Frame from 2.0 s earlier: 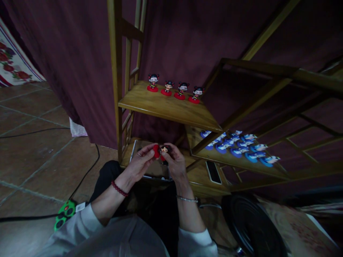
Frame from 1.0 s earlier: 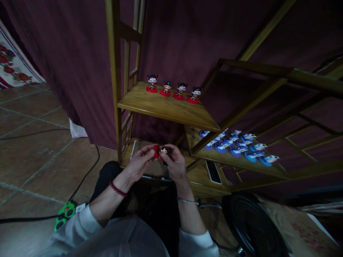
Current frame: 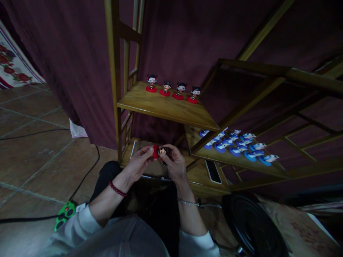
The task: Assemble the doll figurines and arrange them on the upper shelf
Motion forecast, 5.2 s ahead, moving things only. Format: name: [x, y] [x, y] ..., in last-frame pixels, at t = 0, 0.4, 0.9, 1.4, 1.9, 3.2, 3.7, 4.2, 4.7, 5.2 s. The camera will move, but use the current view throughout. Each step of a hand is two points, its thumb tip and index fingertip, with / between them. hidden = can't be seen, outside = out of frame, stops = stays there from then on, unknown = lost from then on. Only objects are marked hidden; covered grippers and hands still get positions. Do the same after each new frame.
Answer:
left hand: [155, 149]/[157, 148] [155, 149]/[156, 149] [154, 150]/[156, 151] [153, 152]/[155, 152] [152, 152]/[154, 151] [151, 158]/[152, 147] [152, 157]/[151, 147] [152, 155]/[153, 148] [151, 152]/[152, 152] [150, 151]/[151, 153]
right hand: [161, 154]/[163, 147] [160, 155]/[162, 148] [159, 156]/[159, 149] [158, 157]/[158, 150] [157, 156]/[157, 151] [155, 154]/[156, 149] [156, 153]/[157, 149] [156, 154]/[157, 149] stops

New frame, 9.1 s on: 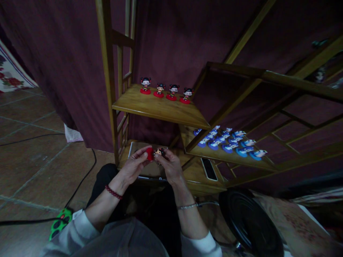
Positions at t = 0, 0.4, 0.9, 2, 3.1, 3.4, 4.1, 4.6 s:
left hand: [148, 153]/[150, 147] [148, 153]/[150, 147] [149, 153]/[151, 148] [148, 151]/[151, 155] stops

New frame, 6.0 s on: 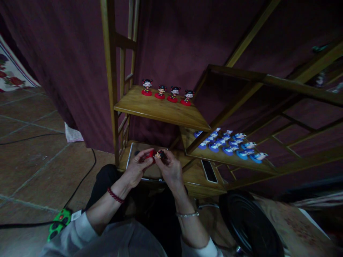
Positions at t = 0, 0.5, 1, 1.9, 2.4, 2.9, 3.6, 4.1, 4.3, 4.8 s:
black-haired doll figurine with red base: [157, 155] [157, 154] [158, 152] [155, 150] [157, 151] [156, 148] [155, 140] [157, 129] [158, 124] [158, 107]
left hand: [154, 159]/[153, 150] [154, 158]/[153, 150] [155, 155]/[154, 147] [152, 152]/[152, 144] [152, 152]/[154, 147] [153, 153]/[153, 145] [151, 145]/[151, 137] [155, 136]/[153, 126] [154, 130]/[155, 121] [151, 119]/[152, 107]
right hand: [156, 156]/[157, 152] [157, 156]/[158, 151] [157, 154]/[158, 147] [157, 151]/[155, 142] [158, 152]/[154, 143] [156, 150]/[155, 141] [155, 149]/[158, 135] [155, 141]/[157, 126] [156, 136]/[161, 118] [155, 116]/[160, 103]

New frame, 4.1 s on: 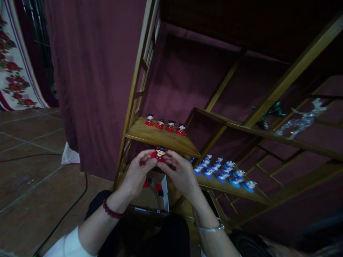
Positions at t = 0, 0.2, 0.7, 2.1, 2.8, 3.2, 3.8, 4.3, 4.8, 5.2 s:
black-haired doll figurine with red base: [159, 154] [160, 151] [160, 138] [149, 124] stops
left hand: [158, 159]/[156, 152] [157, 155]/[157, 148] [155, 146]/[155, 137] [151, 135]/[151, 132] [150, 133]/[148, 131] stops
right hand: [157, 164]/[159, 152] [158, 159]/[161, 146] [158, 144]/[161, 135] [149, 131]/[151, 122] [148, 130]/[151, 122] [148, 130]/[150, 123] [160, 131]/[156, 128] [157, 131]/[153, 126] stops

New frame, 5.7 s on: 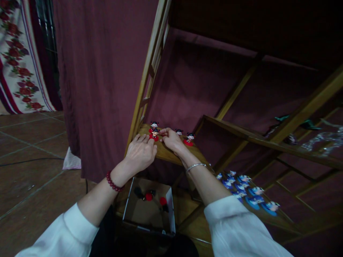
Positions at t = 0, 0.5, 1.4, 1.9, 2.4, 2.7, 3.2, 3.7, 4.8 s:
right hand: [162, 140]/[159, 133] [174, 143]/[170, 138] [170, 143]/[168, 138] [182, 161]/[174, 159] [184, 164]/[175, 163] [184, 163]/[175, 163] [180, 159]/[176, 159] [164, 146]/[162, 137] [157, 142]/[155, 137]

